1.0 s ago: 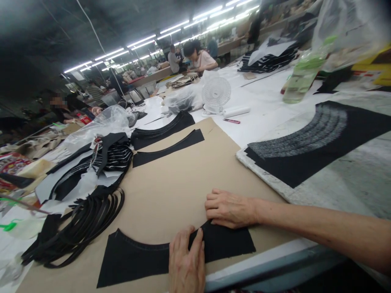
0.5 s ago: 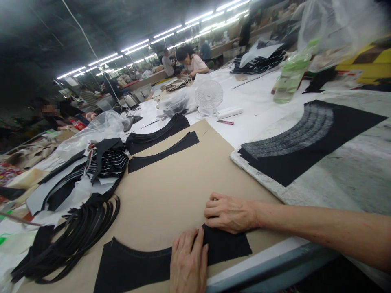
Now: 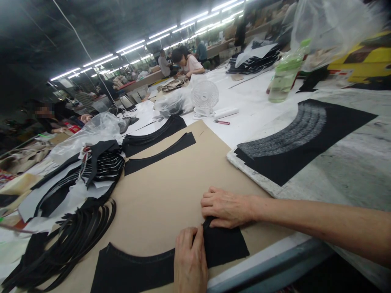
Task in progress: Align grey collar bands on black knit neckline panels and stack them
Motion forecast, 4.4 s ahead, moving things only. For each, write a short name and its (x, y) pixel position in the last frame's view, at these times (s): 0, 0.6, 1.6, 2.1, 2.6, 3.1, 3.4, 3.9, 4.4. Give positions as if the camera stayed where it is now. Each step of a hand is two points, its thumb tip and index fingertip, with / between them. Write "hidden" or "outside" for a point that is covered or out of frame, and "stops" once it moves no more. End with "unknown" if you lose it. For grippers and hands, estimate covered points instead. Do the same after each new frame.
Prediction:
narrow black collar strip: (171, 253) (173, 252) (176, 250) (179, 247) stops
left hand: (198, 242)/(203, 226) (200, 228)/(208, 218) (207, 234)/(212, 215) (207, 230)/(214, 211) (209, 231)/(215, 211) (209, 228)/(215, 208) (210, 227)/(216, 206) (211, 227)/(217, 205) (205, 221)/(212, 202)
right hand: (212, 228)/(212, 219) (213, 219)/(209, 216) (221, 212)/(219, 214) (224, 206)/(214, 207) (225, 209)/(218, 210) (233, 210)/(224, 210) stops

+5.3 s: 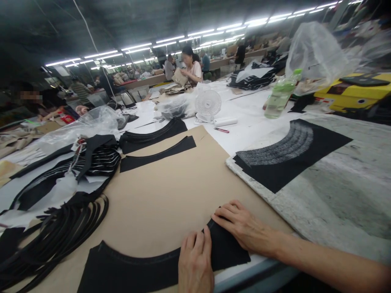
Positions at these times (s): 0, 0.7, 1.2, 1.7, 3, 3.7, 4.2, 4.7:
black knit neckline panel: (166, 271) (195, 253) (170, 259) (168, 207) (164, 156) stops
black neckline panel with grey edge: (296, 161) hidden hidden hidden (289, 156) (286, 162) (372, 156) outside
narrow black collar strip: (168, 256) (199, 236) (176, 251) (171, 207) hidden hidden hidden hidden
left hand: (200, 247)/(208, 227) (190, 257)/(182, 232) (131, 270)/(138, 247) (127, 216)/(134, 211) (167, 169)/(171, 166) (239, 174)/(243, 165) (243, 175)/(251, 168) (246, 176)/(253, 170)
right hand: (227, 224)/(211, 219) (214, 241)/(201, 232) unknown

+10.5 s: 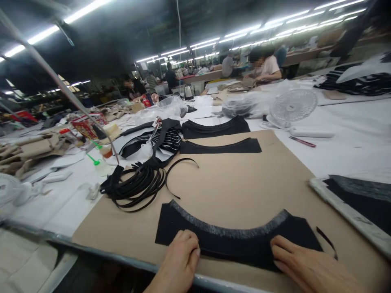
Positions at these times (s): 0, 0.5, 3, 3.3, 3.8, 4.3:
narrow black collar strip: (232, 256) (239, 258) (243, 282) (232, 250) (229, 245) (230, 244)
left hand: (196, 248)/(200, 259) (199, 242)/(198, 257) (225, 273)/(229, 283) (220, 242)/(220, 248) (217, 238)/(217, 242) (217, 237)/(217, 241)
right hand: (275, 260)/(277, 271) (291, 271)/(307, 291) (260, 281)/outside (246, 249)/(251, 260) (243, 242)/(244, 251) (243, 241)/(244, 251)

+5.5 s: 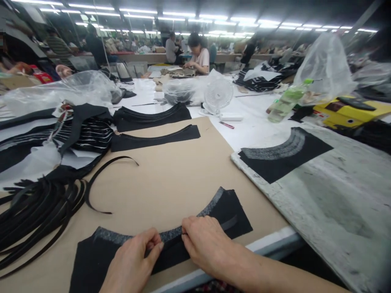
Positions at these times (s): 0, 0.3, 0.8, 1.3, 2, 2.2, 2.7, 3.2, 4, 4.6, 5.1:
left hand: (157, 242)/(158, 252) (155, 235)/(159, 246) (152, 231)/(152, 256) (140, 224)/(140, 265) (140, 227)/(136, 265) (138, 227)/(132, 266) (153, 292)/(160, 272) (164, 258)/(167, 255) (162, 240)/(161, 247) (160, 239)/(161, 247) (161, 236)/(159, 247)
right hand: (189, 232)/(188, 237) (189, 229)/(190, 238) (190, 227)/(193, 239) (192, 226)/(196, 236) (195, 227)/(200, 236) (196, 227)/(201, 235) (189, 239)/(191, 246) (186, 239)/(186, 247) (185, 230)/(186, 240) (185, 228)/(186, 238) (184, 228)/(186, 237)

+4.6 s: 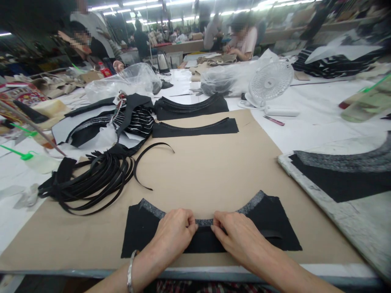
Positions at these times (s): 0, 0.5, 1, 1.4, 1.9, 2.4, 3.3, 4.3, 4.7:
narrow black collar strip: (205, 230) (204, 229) (204, 226) (206, 227) (212, 228) (216, 227) (225, 225) (242, 220) (243, 220)
left hand: (193, 225)/(193, 233) (194, 223)/(192, 233) (193, 220)/(192, 231) (194, 223)/(193, 228) (203, 242)/(216, 234) (203, 246)/(216, 228) (214, 237)/(226, 227) (233, 227)/(244, 218) (237, 226)/(246, 217)
right hand: (218, 224)/(218, 233) (217, 222)/(218, 232) (215, 223)/(217, 227) (217, 224)/(218, 225) (217, 224)/(216, 224) (246, 217)/(251, 222) (243, 217)/(251, 208) (267, 205)/(261, 198) (269, 205)/(263, 199)

